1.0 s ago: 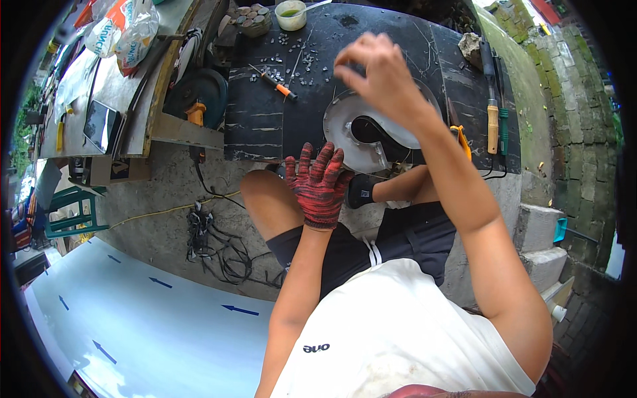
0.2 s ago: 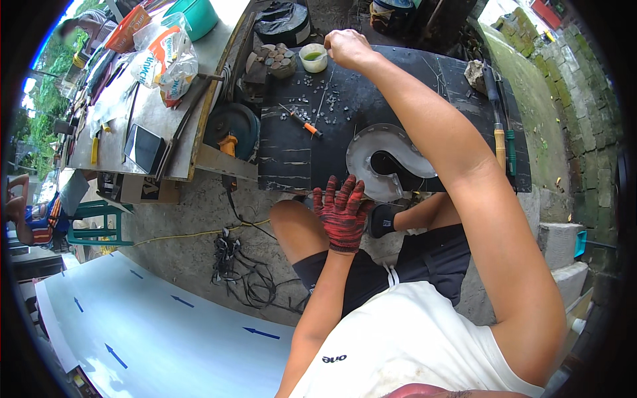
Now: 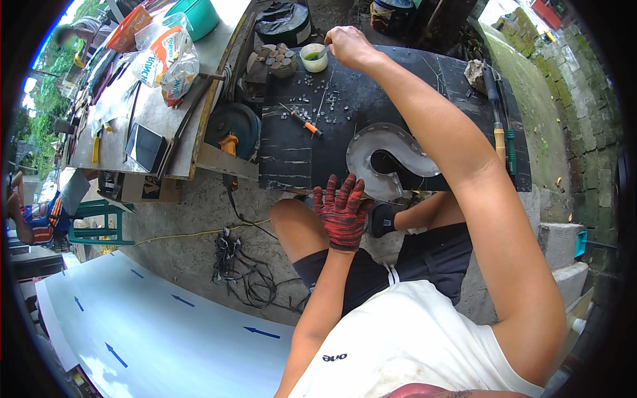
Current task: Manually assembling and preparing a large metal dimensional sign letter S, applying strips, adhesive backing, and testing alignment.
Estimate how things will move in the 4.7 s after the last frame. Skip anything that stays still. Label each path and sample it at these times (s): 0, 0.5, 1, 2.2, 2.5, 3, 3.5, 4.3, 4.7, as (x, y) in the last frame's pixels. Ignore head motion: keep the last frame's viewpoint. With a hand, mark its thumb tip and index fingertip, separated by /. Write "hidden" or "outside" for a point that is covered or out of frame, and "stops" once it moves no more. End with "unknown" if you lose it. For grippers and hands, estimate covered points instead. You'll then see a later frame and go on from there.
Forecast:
small white-handled brush: (322, 51) (330, 45) (377, 133) (363, 159) (366, 162) (368, 157) (368, 156) (324, 44) (331, 50)
right hand: (334, 45)/(328, 44) (344, 39)/(339, 35) (396, 126)/(389, 117) (387, 151)/(381, 145) (386, 155)/(382, 149) (386, 152)/(381, 145) (387, 151)/(382, 145) (335, 32)/(335, 28) (338, 44)/(335, 38)

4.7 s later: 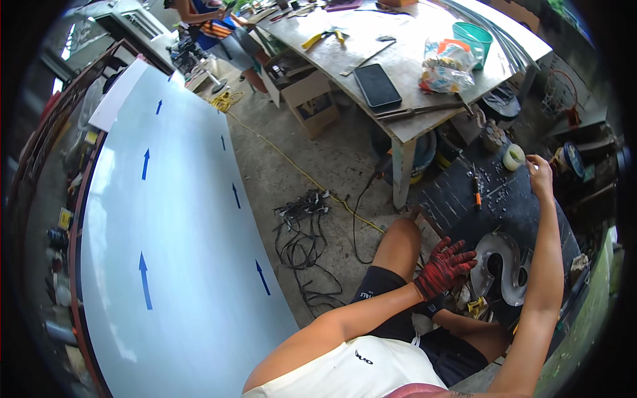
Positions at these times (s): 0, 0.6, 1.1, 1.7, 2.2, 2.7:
right hand: (529, 162)/(529, 155) (551, 213)/(555, 198) (505, 270)/(509, 256) (489, 287)/(494, 272) (537, 317)/(545, 308) (548, 319)/(560, 319)

